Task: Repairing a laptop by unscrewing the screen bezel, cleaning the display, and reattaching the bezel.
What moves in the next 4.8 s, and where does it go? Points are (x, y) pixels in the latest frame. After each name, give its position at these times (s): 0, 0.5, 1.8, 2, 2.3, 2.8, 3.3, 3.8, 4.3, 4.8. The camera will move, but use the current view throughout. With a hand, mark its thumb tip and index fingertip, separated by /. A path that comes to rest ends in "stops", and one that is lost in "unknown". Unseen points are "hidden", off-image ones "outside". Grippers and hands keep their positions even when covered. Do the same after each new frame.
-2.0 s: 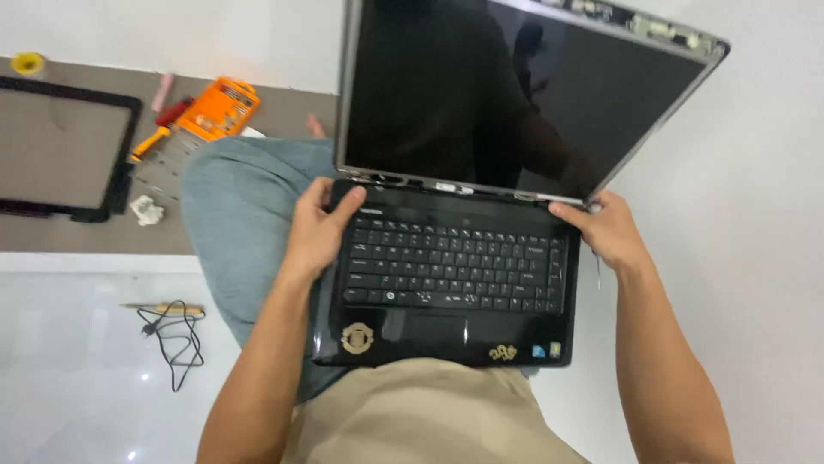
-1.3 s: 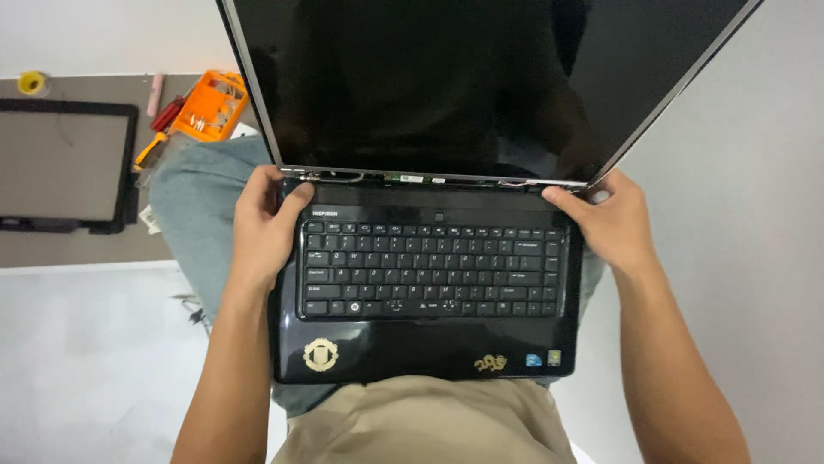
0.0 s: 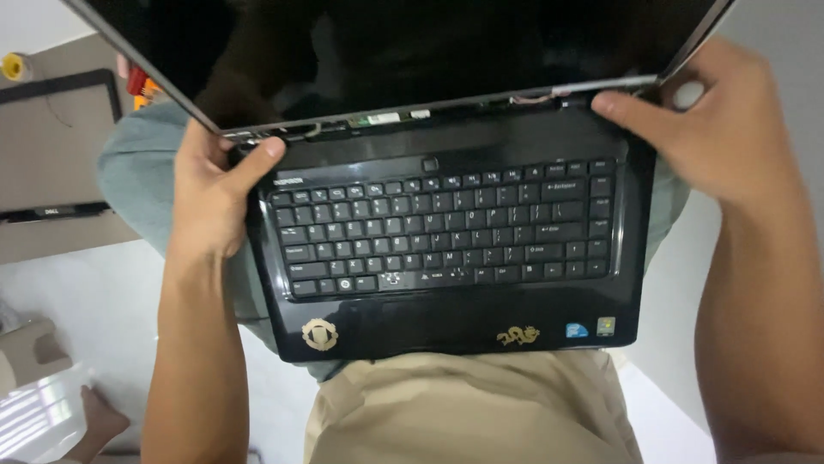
black Dell laptop: (431, 142) (425, 139) (372, 150) (372, 149) (377, 144) (374, 140) (381, 141) (380, 144) (385, 144) (390, 143)
blue-handled screwdriver: (688, 95) (751, 294) (335, 207) (333, 212) (325, 225) (328, 219) (335, 231) (344, 207) (340, 198) (344, 211)
left hand: (280, 146)/(249, 91) (275, 136)/(242, 97) (250, 147)/(222, 110) (250, 147)/(224, 114) (264, 147)/(230, 111) (261, 146)/(225, 108) (265, 147)/(233, 116) stops
right hand: (606, 101)/(624, 69) (784, 231)/(755, 201) (342, 235)/(335, 186) (336, 240)/(331, 189) (322, 240)/(323, 201) (325, 221)/(308, 178) (337, 239)/(318, 199) (348, 224)/(339, 183) (345, 223)/(351, 177) (344, 232)/(344, 185)

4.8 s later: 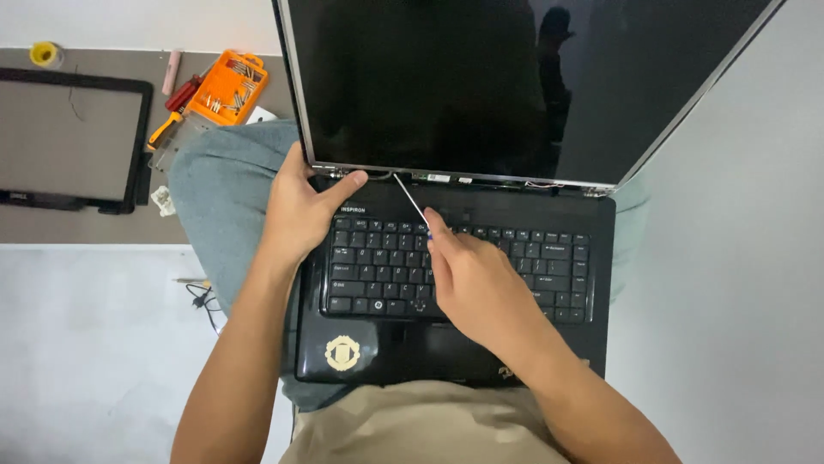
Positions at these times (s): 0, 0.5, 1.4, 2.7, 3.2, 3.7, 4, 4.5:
black Dell laptop: (461, 191) (462, 194) (461, 202) (472, 192) (475, 196) stops
blue-handled screwdriver: (429, 232) (684, 222) (633, 190) (662, 217) (661, 220) (660, 221) (656, 227) (647, 238)
left hand: (367, 178)/(335, 151) (361, 175)/(336, 145) (355, 180)/(330, 152) (337, 172)/(335, 170) (372, 181)/(344, 182) (351, 183)/(333, 189) (351, 185)/(346, 187) (350, 193)/(331, 177)
right hand: (433, 246)/(427, 214) (637, 199)/(682, 199) (575, 201)/(634, 181) (614, 228)/(636, 197) (608, 225)/(626, 205) (609, 226)/(630, 214) (607, 233)/(645, 226) (603, 232)/(636, 198)

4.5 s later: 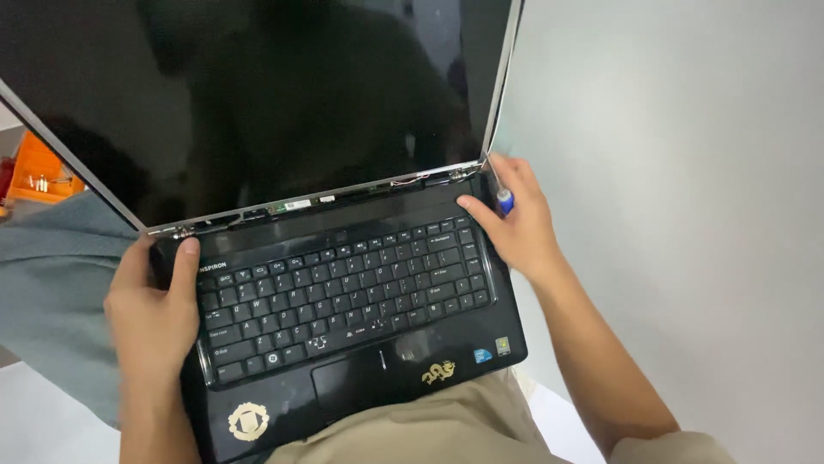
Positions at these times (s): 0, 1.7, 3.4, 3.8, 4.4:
black Dell laptop: (327, 209) (339, 210) hidden hidden (351, 204)
blue-handled screwdriver: (503, 193) (511, 224) hidden hidden (515, 235)
white cleaning brush: (72, 193) (72, 193) (72, 193) (72, 193) outside
left hand: (187, 247)/(166, 235) (189, 276)/(115, 238) (175, 253)/(132, 261) (7, 207)/(8, 213) outside
right hand: (463, 200)/(483, 158) (470, 220)/(464, 197) unknown

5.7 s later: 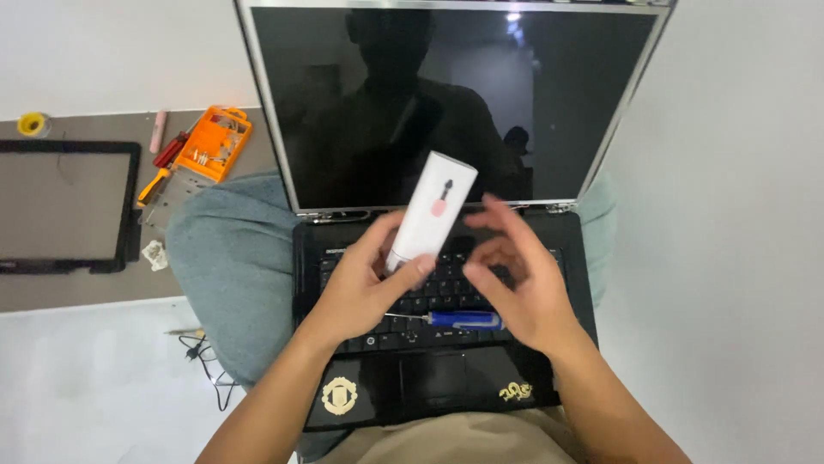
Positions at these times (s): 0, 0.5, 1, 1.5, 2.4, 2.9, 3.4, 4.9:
white cleaning brush: (430, 217) (475, 249) (473, 241) (472, 245) (327, 116) (294, 76) (427, 73) (622, 84)
left hand: (429, 261)/(422, 215) (461, 317)/(462, 237) (463, 318)/(453, 245) (429, 309)/(440, 242) (253, 82)/(275, 71) (264, 84)/(283, 64) (271, 89)/(286, 60) (278, 102)/(284, 69)
right hand: (464, 271)/(482, 201) (479, 245)/(499, 182) (508, 230)/(519, 180) (480, 254)/(481, 222) (298, 166)/(313, 79) (251, 102)/(251, 21) (384, 95)/(409, 20) (595, 98)/(653, 50)

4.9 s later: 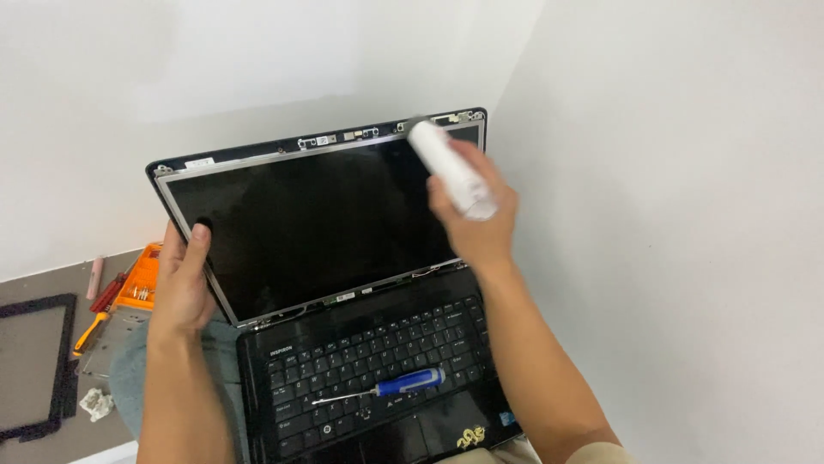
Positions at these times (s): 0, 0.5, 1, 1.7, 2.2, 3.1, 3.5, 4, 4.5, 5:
black Dell laptop: (360, 296) (361, 297) (361, 299) (359, 301) (360, 298) (353, 303) (351, 303) (349, 306) (347, 305) (344, 311)
white cleaning brush: (451, 169) (503, 219) (499, 284) (472, 229) (463, 231) (425, 208) (389, 294) (361, 189) (342, 254) (328, 337)
left hand: (202, 229)/(205, 203) (199, 228)/(201, 202) (200, 230)/(196, 197) (198, 229)/(198, 198) (199, 231)/(201, 201) (194, 227)/(201, 199) (194, 232)/(202, 204) (186, 235)/(196, 201) (182, 238)/(193, 203) (178, 242)/(191, 204)
right hand: (433, 182)/(457, 148) (492, 230)/(501, 207) (487, 299)/(489, 270) (462, 245)/(468, 207) (449, 244)/(452, 216) (409, 222)/(412, 193) (388, 310)/(384, 273) (344, 213)/(343, 172) (339, 279)/(325, 234) (331, 354)/(306, 317)

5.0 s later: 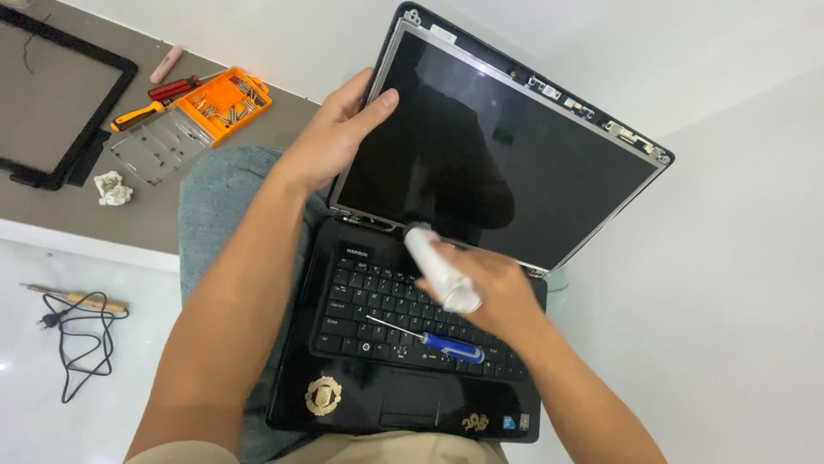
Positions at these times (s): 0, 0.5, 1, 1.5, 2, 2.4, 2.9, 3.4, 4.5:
black Dell laptop: (438, 251) (441, 247) (440, 249) (435, 250) (432, 249) (429, 250) (436, 254) (455, 249) (473, 246)
white cleaning brush: (440, 268) (419, 262) (406, 231) (374, 249) (376, 215) (437, 73) (360, 256) (389, 267) (571, 307)
left hand: (394, 95)/(402, 64) (394, 92)/(412, 70) (386, 79)/(410, 73) (360, 63)/(402, 76) (336, 57)/(375, 69) (333, 58)/(367, 66) (356, 72)/(381, 68) (397, 97)/(411, 88) (402, 97)/(413, 68)
right hand: (426, 284)/(437, 239) (408, 282)/(412, 231) (401, 245)/(391, 193) (384, 267)/(365, 214) (396, 243)/(369, 177) (413, 98)/(428, 44) (380, 284)/(356, 228) (398, 294)/(394, 243) (559, 325)/(573, 290)

